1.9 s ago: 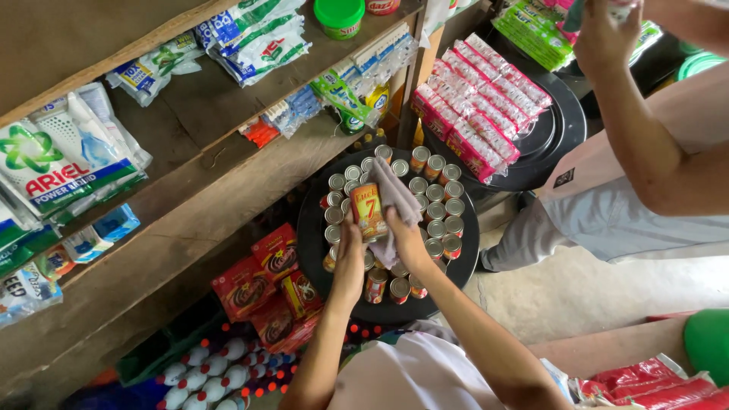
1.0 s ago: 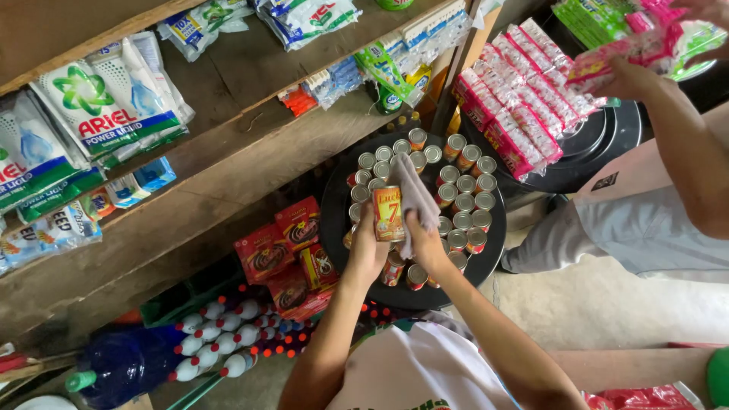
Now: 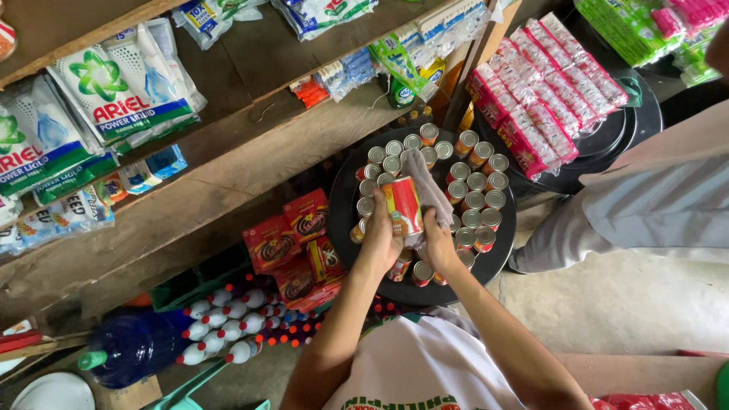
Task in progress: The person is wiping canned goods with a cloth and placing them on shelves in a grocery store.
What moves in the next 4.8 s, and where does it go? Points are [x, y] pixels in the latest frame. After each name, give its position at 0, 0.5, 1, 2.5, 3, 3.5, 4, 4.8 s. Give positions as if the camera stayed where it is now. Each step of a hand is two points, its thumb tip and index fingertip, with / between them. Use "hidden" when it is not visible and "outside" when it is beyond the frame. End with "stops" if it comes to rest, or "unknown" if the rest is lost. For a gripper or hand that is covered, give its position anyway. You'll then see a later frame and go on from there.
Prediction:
grey-mauve cloth: [426, 191] [434, 200] [401, 189] [374, 188] [379, 182] [380, 180] [385, 186] [410, 158]
red and yellow Lucky 7 can: [403, 206] [387, 202] hidden outside outside outside outside outside
left hand: [374, 192]/[403, 184] [364, 189]/[393, 179] [387, 188]/[394, 176] outside outside outside outside [234, 17]/outside
right hand: [432, 206]/[419, 200] [469, 195]/[447, 187] [391, 225]/[394, 188] [414, 156]/[390, 147] [410, 152]/[387, 150] [410, 146]/[387, 146] [417, 152]/[393, 151] [458, 141]/[421, 133]

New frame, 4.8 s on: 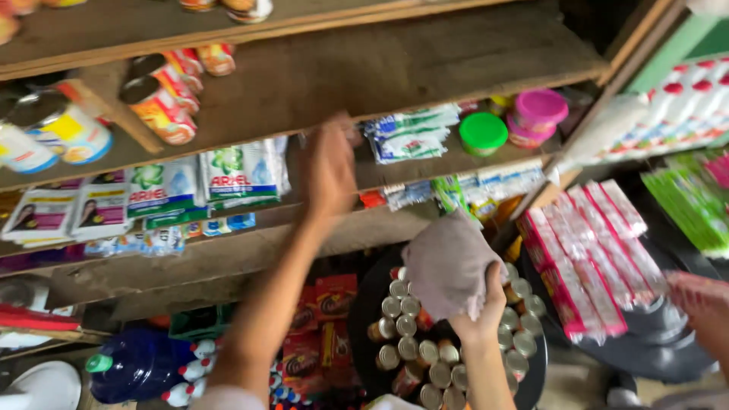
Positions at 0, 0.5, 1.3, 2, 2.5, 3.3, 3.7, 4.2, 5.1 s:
grey-mauve cloth: [450, 264] [449, 349] outside [530, 378] [480, 344] [496, 320] [457, 342] [448, 350] [486, 307]
red and yellow Lucky 7 can: hidden hidden hidden [451, 309] [449, 326] [462, 331] [456, 306] [455, 310] [456, 314]
left hand: [344, 139]/[350, 125] [445, 388]/[452, 373] [430, 290]/[426, 280] [444, 309]/[443, 284] [452, 317]/[450, 304] [444, 307]/[469, 308] [439, 305]/[460, 306] [439, 301]/[460, 303] [441, 293]/[464, 298]
right hand: [495, 262]/[464, 245] [467, 353]/[451, 343] outside [539, 388]/[537, 371] [471, 356]/[480, 322] [488, 341]/[477, 328] [442, 377]/[469, 332] [429, 386]/[438, 346] [488, 326]/[469, 310]

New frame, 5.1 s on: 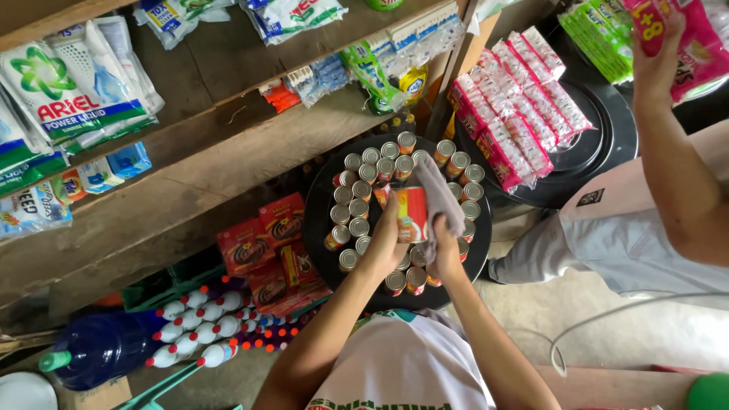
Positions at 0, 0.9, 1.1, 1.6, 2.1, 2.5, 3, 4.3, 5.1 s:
grey-mauve cloth: [440, 199] [437, 220] [443, 206] [449, 197] [448, 206] [417, 241] [410, 244] [430, 228] [439, 230]
red and yellow Lucky 7 can: [411, 214] [410, 217] [415, 220] [424, 222] [423, 223] [421, 203] [416, 201] [406, 228] [412, 226]
left hand: [391, 196]/[416, 196] [399, 201]/[418, 196] [397, 198]/[424, 200] [407, 203]/[426, 204] [406, 207]/[425, 204] [405, 214]/[430, 203] [405, 220]/[421, 202] [399, 212]/[419, 203] [425, 242]/[417, 202]
right hand: [444, 217]/[424, 207] [428, 245]/[434, 208] [442, 221]/[438, 190] [452, 211]/[443, 197] [444, 224]/[437, 224] [408, 278]/[411, 241] [396, 282]/[396, 249] [425, 251]/[439, 213] [435, 249]/[434, 214]

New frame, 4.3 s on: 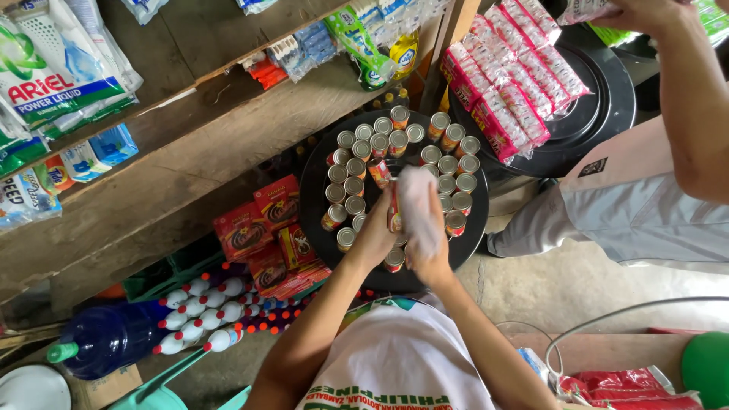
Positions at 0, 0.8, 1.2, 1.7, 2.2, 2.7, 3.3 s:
grey-mauve cloth: [419, 208] [429, 210] [429, 223] [410, 209] [429, 179] [417, 191] [410, 201]
red and yellow Lucky 7 can: [395, 210] [400, 207] [400, 196] [395, 182] [405, 210] [390, 202] [384, 192]
left hand: [386, 193]/[407, 182] [414, 222]/[405, 182] [388, 193]/[390, 166] [386, 186]/[401, 174] [391, 194]/[401, 182] [386, 194]/[397, 187] [367, 180]/[389, 172]
right hand: [415, 232]/[429, 192] [424, 231]/[422, 194] [432, 218]/[424, 203] [399, 220]/[414, 181] [438, 181]/[414, 175] [407, 195]/[417, 160] [399, 216]/[409, 178]

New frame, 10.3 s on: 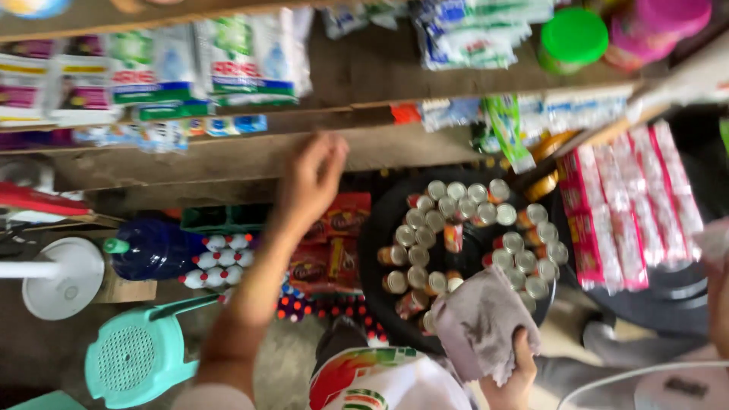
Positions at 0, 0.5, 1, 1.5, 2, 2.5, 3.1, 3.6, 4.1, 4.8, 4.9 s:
grey-mauve cloth: [483, 323] [519, 355] [525, 366] [563, 234] [589, 277] [446, 325] [446, 313] [472, 305] [470, 287] [429, 274] [437, 261]
red and yellow Lucky 7 can: [453, 237] [453, 237] [430, 220] [485, 257] [442, 274] [420, 314] [452, 289] [452, 276] [444, 283] [437, 259] hidden
left hand: [344, 148]/[343, 149] [447, 251]/[443, 252] [436, 225]/[415, 220] [474, 261]/[467, 253] [426, 255]/[443, 255] [425, 292]/[439, 286] [434, 263]/[455, 249] [435, 250]/[461, 247] [432, 245]/[465, 248] [429, 269]/[445, 243] [438, 270]/[447, 241]
right hand: [527, 332]/[502, 305] [534, 364]/[536, 349] [541, 374]/[542, 363] [578, 259]/[580, 253] [576, 290]/[586, 285] [420, 323]/[444, 299] [431, 327]/[453, 302] [461, 310]/[486, 277] [456, 301]/[475, 264] [409, 299]/[415, 269] [419, 283]/[434, 250]

